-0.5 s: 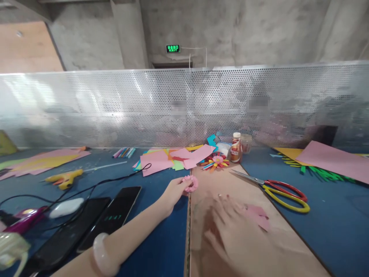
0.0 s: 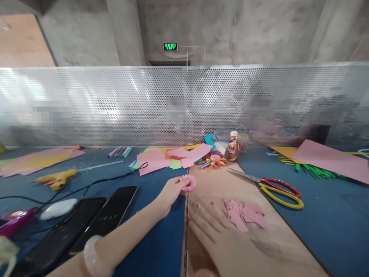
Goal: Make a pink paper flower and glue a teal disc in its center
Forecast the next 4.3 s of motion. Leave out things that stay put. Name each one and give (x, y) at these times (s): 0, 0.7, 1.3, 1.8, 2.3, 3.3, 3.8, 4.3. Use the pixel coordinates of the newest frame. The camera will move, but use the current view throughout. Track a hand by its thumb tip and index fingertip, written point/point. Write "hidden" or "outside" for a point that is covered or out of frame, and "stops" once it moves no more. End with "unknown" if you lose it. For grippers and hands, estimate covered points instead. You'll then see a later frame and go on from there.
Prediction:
pink paper flower: (189, 182) (188, 181) (187, 180) (190, 183) (202, 192) (205, 192) (204, 197) (206, 194)
pile of pink paper scraps: (242, 214) (244, 214) (245, 214) (235, 220) (236, 213) stops
left hand: (193, 176)/(192, 188) (192, 175)/(188, 186) (192, 174)/(186, 186) (194, 177)/(193, 187) (201, 182)/(208, 189) (200, 183)/(207, 189) (205, 197)/(208, 192) (200, 188)/(200, 190)
right hand: (198, 273)/(191, 221) (214, 216)/(214, 195) (257, 233)/(250, 197) (219, 205)/(217, 180) (208, 183)/(210, 189) (216, 187)/(210, 194) (215, 193)/(212, 202) (217, 189)/(212, 197)

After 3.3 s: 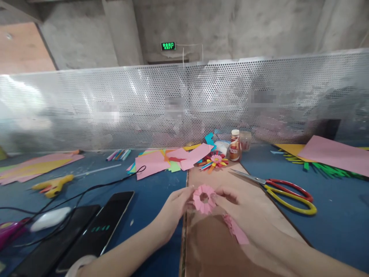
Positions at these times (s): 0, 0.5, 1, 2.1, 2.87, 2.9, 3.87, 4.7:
pink paper flower: (204, 199) (203, 204) (205, 200) (233, 162) (210, 194) (209, 195) (208, 198) (181, 178)
left hand: (197, 188)/(207, 194) (204, 204)/(207, 199) (198, 194)/(199, 196) (227, 199)/(229, 204) (203, 191)/(204, 193) (203, 192)/(204, 195) (201, 195)/(205, 201) (179, 180)/(180, 185)
right hand: (216, 193)/(209, 201) (214, 200)/(212, 210) (216, 196)/(212, 205) (239, 163)/(241, 170) (221, 188)/(223, 198) (220, 190)/(221, 200) (212, 199)/(217, 210) (205, 173)/(201, 175)

